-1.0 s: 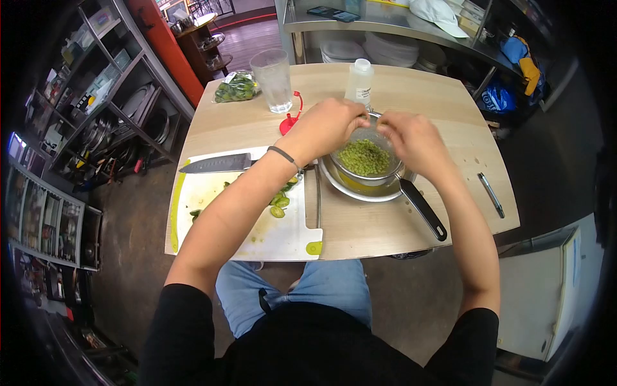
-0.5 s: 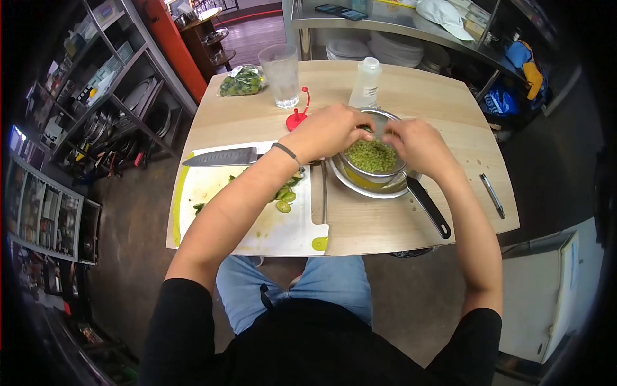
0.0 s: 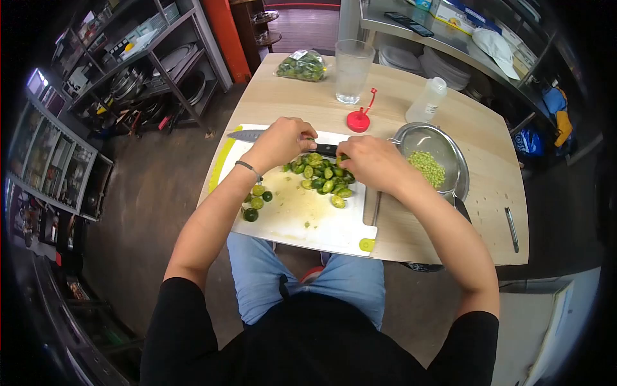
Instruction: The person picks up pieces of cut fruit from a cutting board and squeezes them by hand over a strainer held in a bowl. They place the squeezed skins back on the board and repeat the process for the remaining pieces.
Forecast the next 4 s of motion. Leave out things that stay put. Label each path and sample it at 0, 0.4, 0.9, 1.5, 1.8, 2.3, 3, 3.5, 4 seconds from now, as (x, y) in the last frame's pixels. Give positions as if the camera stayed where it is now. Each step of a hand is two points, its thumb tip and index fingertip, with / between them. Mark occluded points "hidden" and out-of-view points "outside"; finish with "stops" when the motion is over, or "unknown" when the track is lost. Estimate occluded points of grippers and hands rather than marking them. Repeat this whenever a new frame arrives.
small green citrus half: hidden (241, 183) (239, 184) (237, 185) (238, 182) (250, 173) (254, 170) (254, 164) (239, 144)
small green citrus half: (267, 196) (267, 196) (274, 195) (283, 194) (287, 193) (436, 155) hidden hidden hidden
left hand: (314, 142)/(313, 134) (266, 155)/(266, 148) (251, 193)/(252, 180) (241, 195)/(247, 181) (243, 191)/(249, 177) (250, 179)/(258, 168) (255, 177)/(260, 161) (253, 168)/(253, 162) (244, 152)/(246, 136)
right hand: (343, 162)/(345, 154) (303, 182)/(298, 171) (280, 198)/(277, 192) (290, 203)/(291, 200) (293, 205)/(288, 200) (437, 157)/(432, 147) (446, 157)/(439, 149) (425, 150)/(420, 146) (277, 188)/(273, 178)

